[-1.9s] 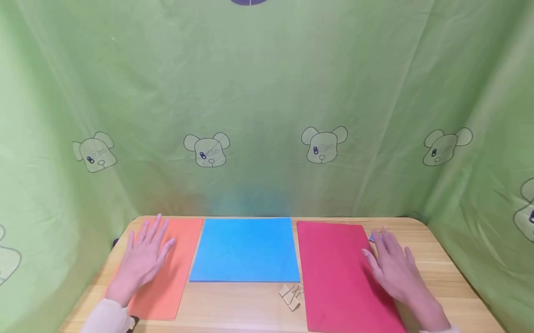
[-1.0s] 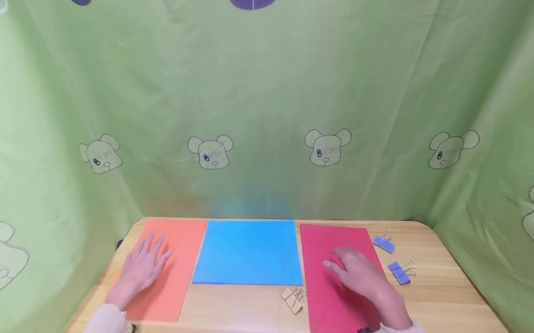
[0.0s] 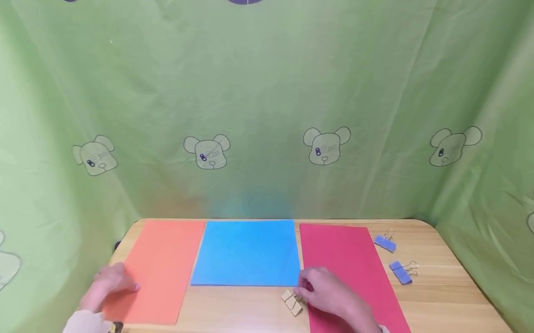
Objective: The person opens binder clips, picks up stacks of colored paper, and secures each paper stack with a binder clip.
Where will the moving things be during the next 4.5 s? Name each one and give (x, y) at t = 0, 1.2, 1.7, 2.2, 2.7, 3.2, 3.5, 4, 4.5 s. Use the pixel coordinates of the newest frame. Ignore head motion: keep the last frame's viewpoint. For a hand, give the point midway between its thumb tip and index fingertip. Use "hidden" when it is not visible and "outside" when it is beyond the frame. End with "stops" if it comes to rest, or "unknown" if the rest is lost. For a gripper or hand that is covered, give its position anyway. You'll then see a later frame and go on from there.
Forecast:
orange paper stack: (158, 268) (146, 273) (139, 248) (145, 250) (149, 250) (153, 240) (156, 244) (159, 245) (175, 227)
beige binder clip: (292, 302) (289, 298) (291, 297) (299, 287) (313, 260) (321, 250) (321, 248) (329, 249) (334, 241)
left hand: (147, 281) (127, 279) (117, 251) (125, 245) (136, 251) (131, 243) (138, 249) (149, 258) (160, 243)
right hand: (309, 290) (305, 285) (306, 285) (313, 281) (328, 261) (336, 244) (339, 242) (346, 245) (352, 239)

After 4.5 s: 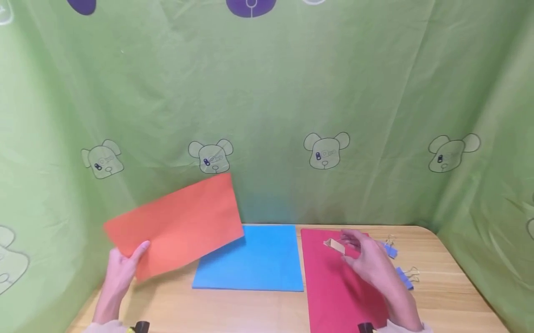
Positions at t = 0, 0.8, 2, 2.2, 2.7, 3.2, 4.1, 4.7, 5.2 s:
orange paper stack: (179, 227) (221, 219) (234, 233) (237, 233) (245, 237) (253, 239) (257, 244) stops
beige binder clip: (335, 245) (344, 235) (338, 240) (337, 241) (335, 240) (336, 238) (326, 241) (323, 242) (322, 243)
left hand: (162, 244) (206, 228) (216, 238) (218, 238) (224, 240) (231, 242) (235, 242) stops
right hand: (352, 243) (362, 235) (362, 239) (361, 239) (359, 238) (360, 237) (351, 239) (347, 240) (346, 240)

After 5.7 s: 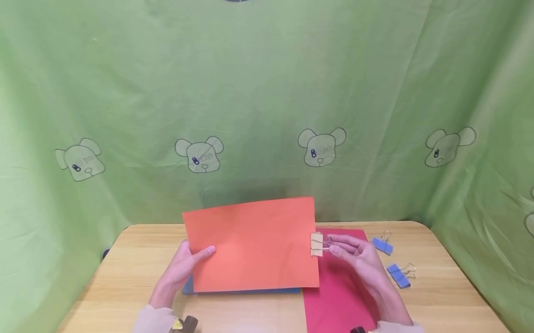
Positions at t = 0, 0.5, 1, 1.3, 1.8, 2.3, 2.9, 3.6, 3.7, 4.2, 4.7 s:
orange paper stack: (252, 246) (253, 246) (253, 246) (252, 246) (253, 246) (254, 247) (254, 247) (255, 249) (255, 249) (259, 257) (264, 268)
left hand: (229, 244) (229, 244) (229, 244) (229, 244) (229, 244) (230, 244) (230, 245) (231, 245) (231, 246) (227, 251) (229, 255)

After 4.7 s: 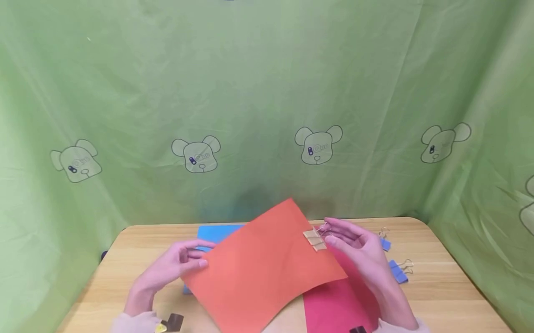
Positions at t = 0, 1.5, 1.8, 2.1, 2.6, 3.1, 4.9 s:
orange paper stack: (263, 266) (258, 284) (237, 274) (217, 268) (185, 263) (162, 272) hidden
beige binder clip: (315, 240) (282, 237) (255, 219) (230, 209) (191, 202) (171, 213) hidden
left hand: (227, 254) (249, 260) (230, 248) (209, 241) (176, 239) (154, 242) unknown
right hand: (340, 227) (325, 233) (326, 233) (330, 235) (356, 234) (383, 240) (415, 260)

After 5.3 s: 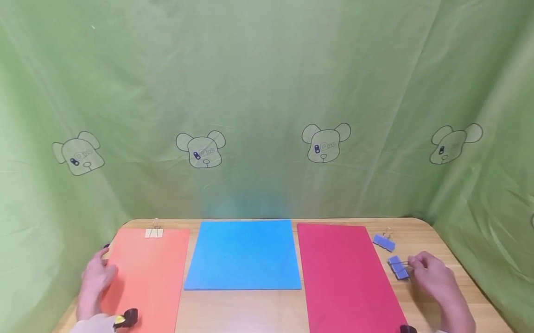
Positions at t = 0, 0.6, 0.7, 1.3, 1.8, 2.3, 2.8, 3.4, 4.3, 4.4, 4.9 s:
left hand: (125, 254) (137, 246) (142, 245) (181, 241) (206, 246) (218, 250) (220, 262) (219, 261) (208, 254) (207, 249) (209, 241)
right hand: (421, 258) (417, 255) (415, 255) (412, 255) (407, 256) stops

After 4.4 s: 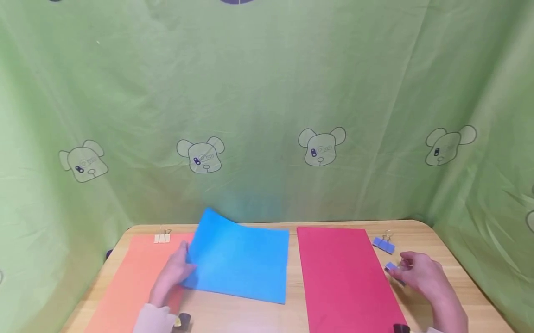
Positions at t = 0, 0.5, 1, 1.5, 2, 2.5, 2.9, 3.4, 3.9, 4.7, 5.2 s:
blue paper stack: (237, 260) (237, 259) (233, 235) (234, 231) (235, 234) (238, 243) (240, 258) (243, 266) (245, 267) (234, 228) (232, 248)
blue binder clip: (394, 272) (393, 263) (393, 261) (395, 257) stops
left hand: (207, 253) (209, 245) (205, 237) (208, 236) (207, 234) (210, 240) (213, 237) (221, 252) (218, 251) (212, 230) (217, 237)

